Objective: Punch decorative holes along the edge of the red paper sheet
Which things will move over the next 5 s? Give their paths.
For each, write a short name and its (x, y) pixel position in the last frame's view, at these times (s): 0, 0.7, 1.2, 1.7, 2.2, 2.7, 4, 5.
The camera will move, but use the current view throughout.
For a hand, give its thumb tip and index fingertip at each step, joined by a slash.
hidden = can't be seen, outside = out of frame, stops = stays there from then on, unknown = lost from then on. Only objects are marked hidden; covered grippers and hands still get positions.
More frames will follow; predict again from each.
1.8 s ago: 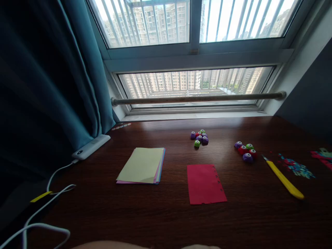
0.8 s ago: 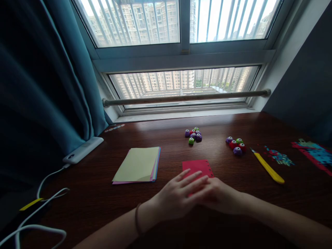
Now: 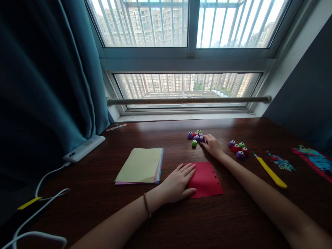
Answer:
red paper sheet: (204, 179) (204, 178) (206, 173) (206, 173) (206, 172) hidden (204, 173) (203, 173)
purple craft punch: (202, 139) (218, 160) (223, 173) (223, 175) (223, 173) (223, 173) (221, 178) (220, 177)
left hand: (196, 194)/(197, 170) (196, 188)/(197, 168) (195, 186)/(196, 167) unknown
right hand: (202, 143)/(202, 137) (219, 165)/(219, 158) (225, 180)/(223, 172) (225, 180)/(223, 175) (224, 178)/(223, 172) (224, 180)/(223, 173) (224, 184)/(222, 178) (223, 183)/(220, 175)

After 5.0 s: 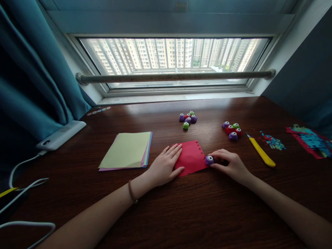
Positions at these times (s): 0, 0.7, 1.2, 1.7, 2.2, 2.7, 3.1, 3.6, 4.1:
right hand: (212, 165)/(209, 157) (212, 166)/(207, 158) (211, 167)/(207, 158) (211, 167)/(207, 159) (213, 157)/(210, 148) (209, 159)/(205, 147) (209, 159)/(206, 147) (209, 158)/(206, 147) (211, 164)/(208, 157)

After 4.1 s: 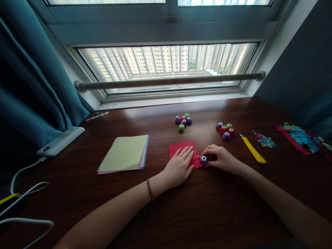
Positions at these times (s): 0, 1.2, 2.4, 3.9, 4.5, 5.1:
red paper sheet: (184, 154) (184, 154) (183, 154) (184, 169) stops
purple craft punch: (204, 160) (231, 136) (226, 135) stops
left hand: (194, 167)/(196, 151) (190, 166)/(195, 152) (190, 166)/(194, 151) (190, 159)/(179, 151) stops
right hand: (205, 164)/(202, 157) (231, 140)/(232, 134) (202, 162)/(203, 161) (273, 120)/(274, 118) (254, 129)/(251, 126) (249, 131)/(248, 132)

